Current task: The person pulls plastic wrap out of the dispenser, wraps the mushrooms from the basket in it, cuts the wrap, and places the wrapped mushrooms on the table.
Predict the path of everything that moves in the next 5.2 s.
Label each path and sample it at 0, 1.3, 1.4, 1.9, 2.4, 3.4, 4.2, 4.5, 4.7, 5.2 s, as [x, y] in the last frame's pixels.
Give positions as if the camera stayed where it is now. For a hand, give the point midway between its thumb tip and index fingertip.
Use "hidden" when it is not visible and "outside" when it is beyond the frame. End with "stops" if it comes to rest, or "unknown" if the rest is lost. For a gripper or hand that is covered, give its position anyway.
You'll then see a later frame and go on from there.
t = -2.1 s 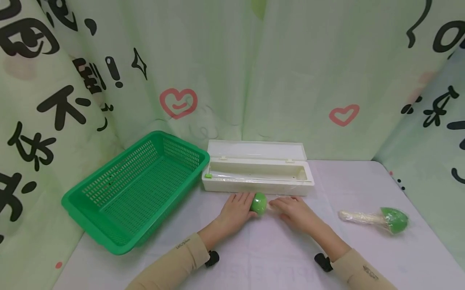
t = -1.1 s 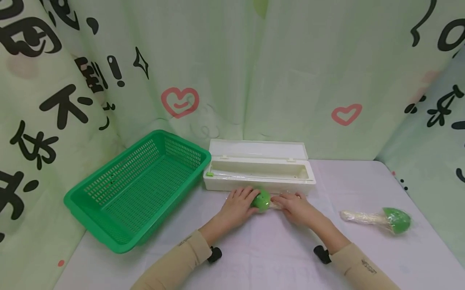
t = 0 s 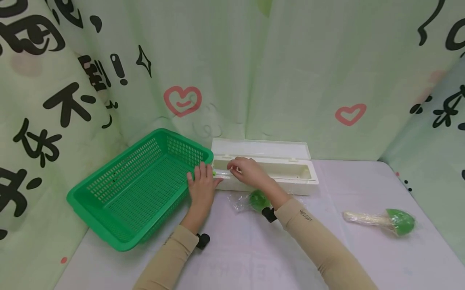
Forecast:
small green slide cutter: [214, 172] [216, 173] [216, 173] [216, 173] [227, 174] [290, 178] [312, 178] stops
sheet of clear plastic wrap: [243, 202] [243, 202] [243, 202] [243, 202] [243, 202] [243, 202] [243, 202] [243, 202] [243, 202] [276, 204]
left hand: [222, 171] [221, 177] [221, 177] [221, 177] [221, 177] [221, 179] [221, 178] [221, 176] [224, 177] [228, 186]
right hand: [236, 169] [225, 173] [225, 173] [227, 172] [236, 173] [298, 178] [317, 180] [308, 183] [309, 184] [311, 198]

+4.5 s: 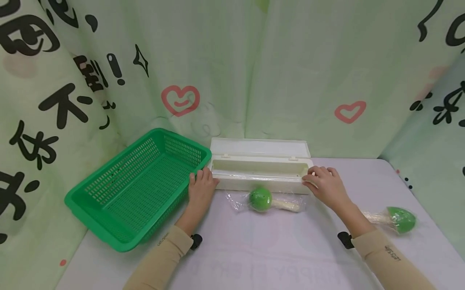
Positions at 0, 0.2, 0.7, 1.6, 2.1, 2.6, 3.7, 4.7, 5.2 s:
green-capped toy mushroom: [267, 201] [267, 201] [267, 201] [268, 209] [269, 210] [267, 211] [267, 210] [269, 209] [264, 206]
sheet of clear plastic wrap: [273, 201] [273, 201] [275, 203] [275, 208] [276, 208] [275, 209] [264, 209] [269, 209] [272, 208]
left hand: [220, 175] [224, 177] [227, 186] [236, 214] [261, 202] [263, 208] [247, 205] [271, 208] [263, 206]
right hand: [308, 182] [308, 183] [310, 197] [304, 217] [304, 216] [280, 207] [276, 207] [275, 208] [288, 209]

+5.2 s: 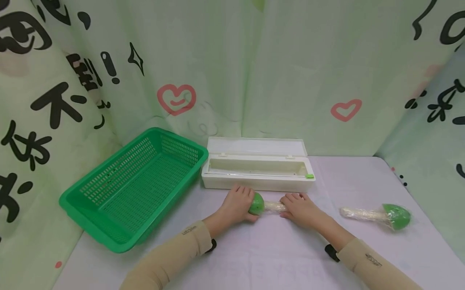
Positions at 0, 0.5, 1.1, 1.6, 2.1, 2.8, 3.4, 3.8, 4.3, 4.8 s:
green-capped toy mushroom: [262, 205] [261, 205] [260, 205] [260, 205] [260, 205] [257, 203] [258, 203] [256, 201] [252, 200] [252, 200]
sheet of clear plastic wrap: [269, 206] [269, 207] [268, 207] [267, 206] [265, 205] [264, 204] [264, 205] [260, 203] [255, 201] [255, 201]
right hand: [285, 207] [297, 211] [291, 209] [279, 207] [277, 205] [276, 205] [277, 205] [269, 204] [262, 203] [262, 202]

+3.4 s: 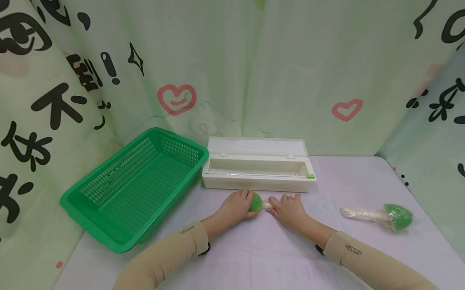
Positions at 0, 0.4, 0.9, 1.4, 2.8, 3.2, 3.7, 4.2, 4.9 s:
green-capped toy mushroom: [259, 203] [257, 202] [252, 200] [252, 200] [309, 202] [334, 200] [362, 213] [401, 239] [413, 242]
sheet of clear plastic wrap: [264, 205] [261, 203] [255, 201] [255, 201] [312, 212] [330, 210] [353, 217] [390, 241] [398, 245]
left hand: [260, 202] [257, 201] [255, 200] [254, 199] [296, 207] [329, 228] [338, 230] [365, 240] [375, 242]
right hand: [277, 205] [270, 204] [263, 203] [262, 202] [317, 196] [344, 196] [379, 206] [413, 231] [424, 237]

